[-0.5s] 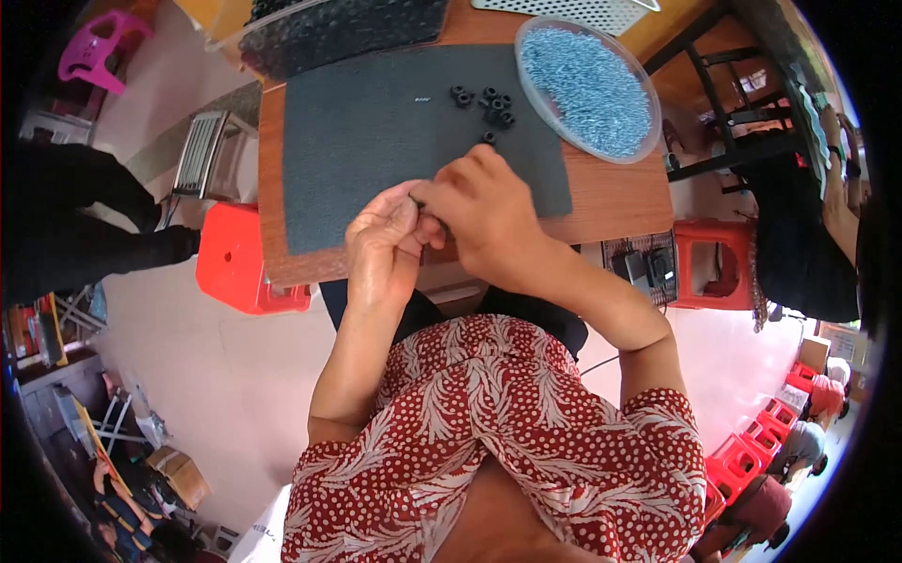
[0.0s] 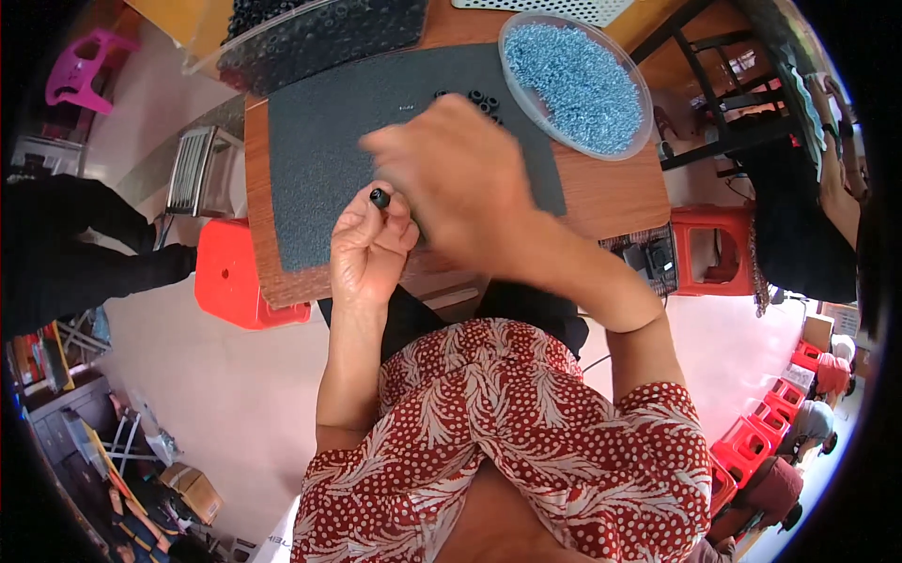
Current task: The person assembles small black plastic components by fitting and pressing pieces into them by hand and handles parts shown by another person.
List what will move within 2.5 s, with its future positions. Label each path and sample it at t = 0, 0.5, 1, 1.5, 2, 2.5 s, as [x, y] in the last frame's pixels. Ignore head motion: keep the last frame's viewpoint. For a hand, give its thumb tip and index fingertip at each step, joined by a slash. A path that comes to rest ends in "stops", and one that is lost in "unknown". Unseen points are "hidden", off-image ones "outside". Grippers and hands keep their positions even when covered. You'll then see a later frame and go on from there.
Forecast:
small black plastic cap: [379, 198] [379, 195] [391, 187] [416, 199] [433, 202] [437, 198]
left hand: [368, 197]/[383, 182] [366, 199]/[384, 183] [385, 187]/[395, 172] [408, 203]/[418, 183] [431, 209]/[431, 186] [429, 203]/[440, 183]
right hand: [402, 183]/[384, 158] [462, 90]/[455, 84] [451, 173]/[437, 161] [448, 189]/[445, 176] [450, 188]/[446, 185] [459, 183]/[455, 179]

